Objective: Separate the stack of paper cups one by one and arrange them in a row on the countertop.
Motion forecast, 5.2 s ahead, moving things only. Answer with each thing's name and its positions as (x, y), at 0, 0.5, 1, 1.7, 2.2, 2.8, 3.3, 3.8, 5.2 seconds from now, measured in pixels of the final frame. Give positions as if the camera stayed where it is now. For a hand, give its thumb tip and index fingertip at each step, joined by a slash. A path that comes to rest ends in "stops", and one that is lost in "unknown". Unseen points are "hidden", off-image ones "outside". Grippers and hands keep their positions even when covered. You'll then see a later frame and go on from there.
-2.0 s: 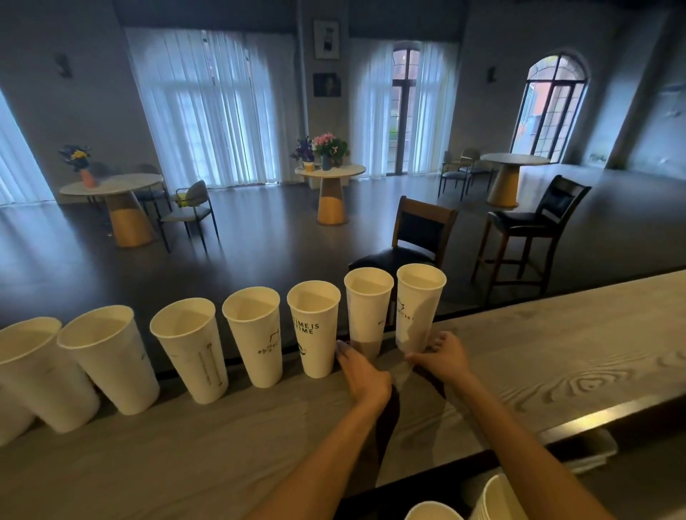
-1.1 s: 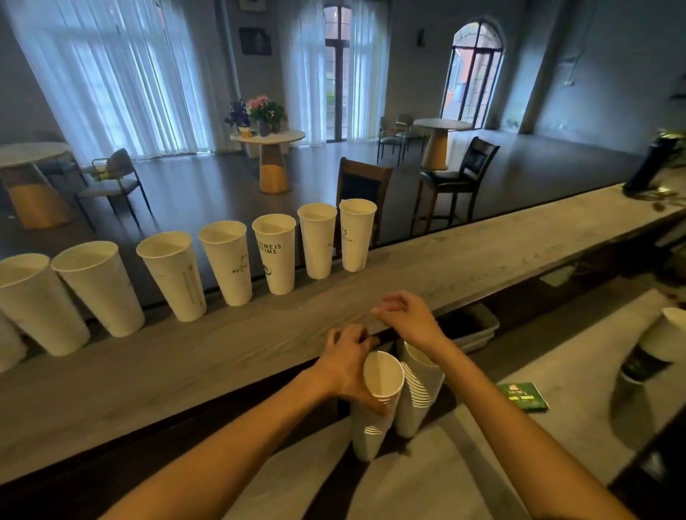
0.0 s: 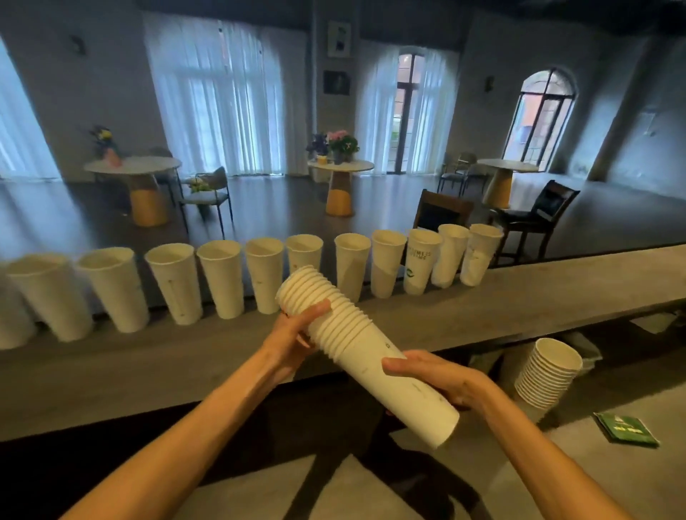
stack of white paper cups: (364, 354) (197, 356) outside outside outside outside outside outside outside
left hand: (328, 306)/(317, 298) (140, 353)/(121, 342) outside outside outside outside outside outside outside
right hand: (381, 369)/(375, 370) (182, 376)/(190, 375) outside outside outside outside outside outside outside

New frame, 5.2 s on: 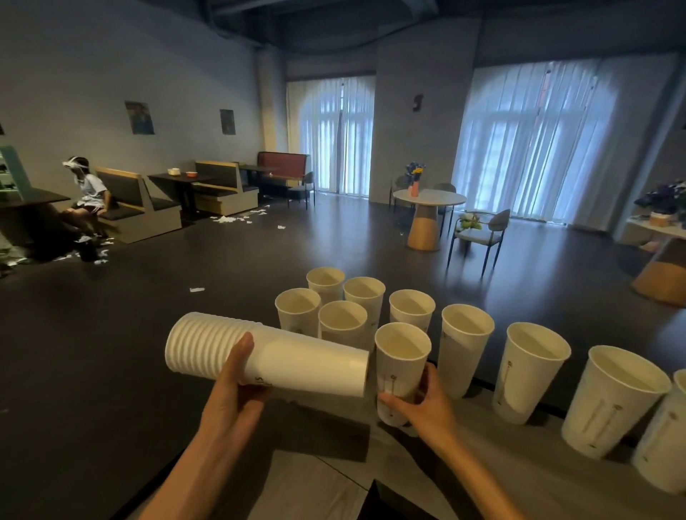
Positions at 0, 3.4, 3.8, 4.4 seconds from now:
stack of white paper cups: (268, 356) (547, 476) (661, 504) (563, 400)
white paper cup: (400, 371) (385, 368) stops
left hand: (252, 342)/(251, 345) (535, 432)/(498, 413) outside/(608, 423) (578, 390)/(507, 357)
right hand: (379, 401)/(408, 359) (568, 489)/(569, 481) outside/(648, 519) (617, 505)/(641, 451)

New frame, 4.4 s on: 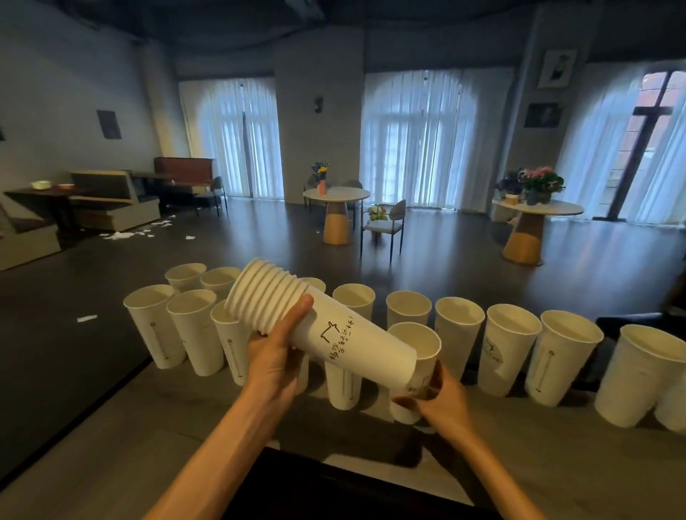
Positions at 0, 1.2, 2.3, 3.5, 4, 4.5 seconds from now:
stack of white paper cups: (319, 324) (396, 325) (533, 413) (624, 446) (618, 347) (630, 356)
white paper cup: (414, 372) (396, 370) stops
white paper cup: hidden (485, 408) (501, 392) stops
white paper cup: hidden hidden hidden hidden (673, 459) (620, 402)
left hand: (311, 311)/(294, 304) (394, 305)/(356, 296) (555, 378)/(498, 334) (643, 398)/(591, 351) (668, 325)/(549, 276) (659, 314)/(576, 280)
right hand: (389, 397)/(413, 358) (477, 439)/(490, 381) (570, 452)/(521, 429) (684, 431)/(594, 437) (636, 489)/(655, 422) (582, 425)/(591, 389)

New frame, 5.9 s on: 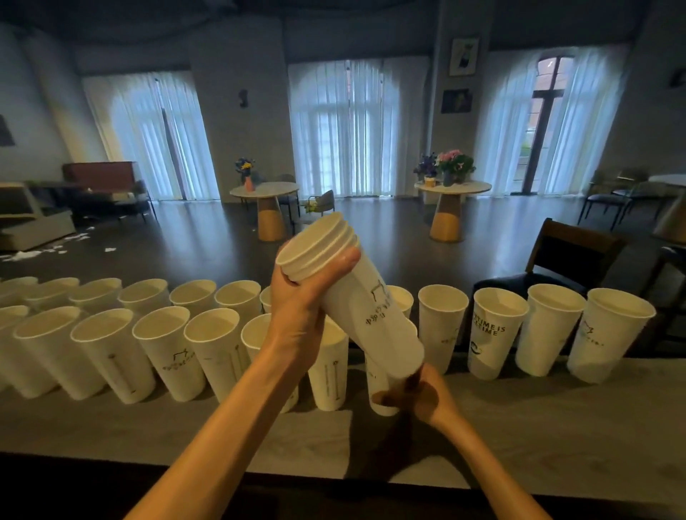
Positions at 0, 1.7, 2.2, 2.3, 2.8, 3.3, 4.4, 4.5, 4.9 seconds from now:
stack of white paper cups: (352, 296) (540, 364) (536, 317) (528, 303) (567, 322) (683, 392) outside hidden hidden
white paper cup: (386, 383) (388, 348) stops
white paper cup: hidden hidden (569, 407) (552, 399) (514, 388) (520, 374) stops
white paper cup: hidden hidden hidden hidden hidden hidden hidden (667, 303) (622, 352)
left hand: (353, 261)/(318, 234) (588, 320)/(527, 280) (576, 301)/(519, 265) (556, 270)/(499, 238) (585, 279)/(536, 246) outside/(678, 311) outside/(669, 302) outside/(631, 252) (684, 316)/(635, 264)
right hand: (374, 400)/(389, 364) (550, 380)/(542, 386) (546, 431)/(561, 384) (524, 425)/(547, 384) (504, 408)/(524, 375) outside/(634, 404) outside outside (669, 399)/outside

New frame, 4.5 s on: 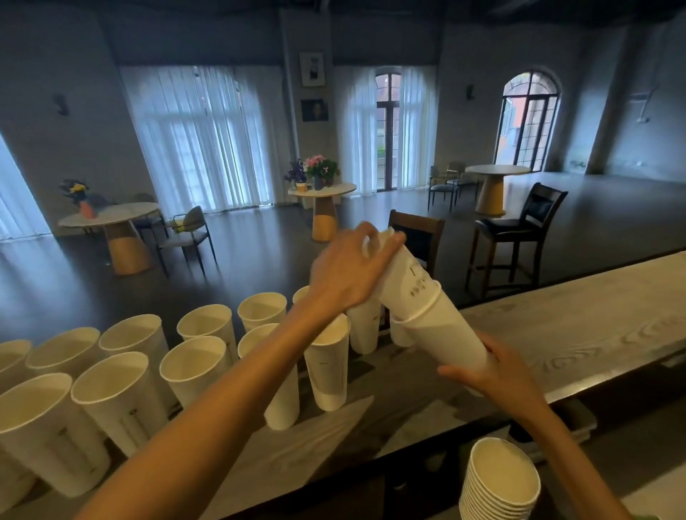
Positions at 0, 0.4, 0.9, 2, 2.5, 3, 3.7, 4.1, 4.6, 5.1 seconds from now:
stack of white paper cups: (499, 482) (499, 482) (499, 482) outside outside outside outside hidden hidden hidden
white paper cup: (401, 274) (385, 321) (383, 360) (378, 353) (378, 353) (378, 353) (378, 353) hidden hidden hidden
white paper cup: (444, 333) (464, 323) (430, 330) (429, 333) (429, 333) (429, 333) (429, 333) hidden hidden hidden
left hand: (401, 234)/(381, 237) (411, 283)/(388, 246) (411, 339)/(396, 299) (516, 488)/(520, 419) outside/(536, 461) (384, 466)/(377, 347) outside unknown
right hand: (438, 373)/(452, 334) (435, 347)/(462, 330) (409, 365)/(431, 340) (536, 442)/(544, 424) outside/(567, 516) outside outside unknown

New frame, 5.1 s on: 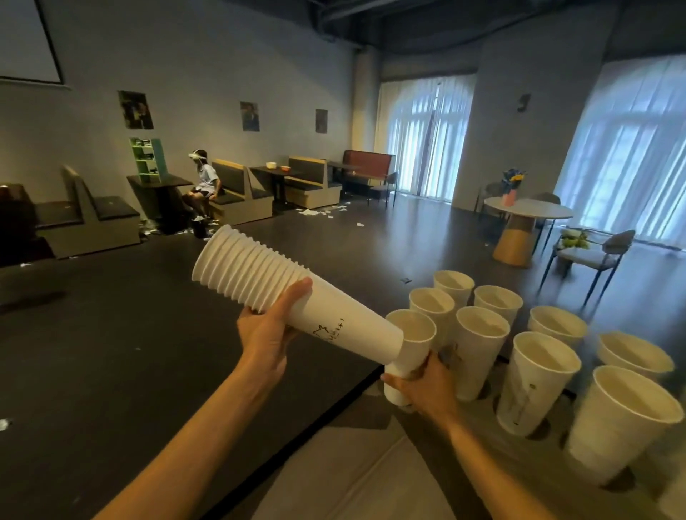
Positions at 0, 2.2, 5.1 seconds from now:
stack of white paper cups: (297, 295) (515, 382) hidden
white paper cup: (409, 354) (395, 342) (395, 342)
left hand: (306, 292)/(274, 279) (545, 370)/(511, 328) unknown
right hand: (380, 378)/(410, 351) (553, 400)/(513, 410) unknown

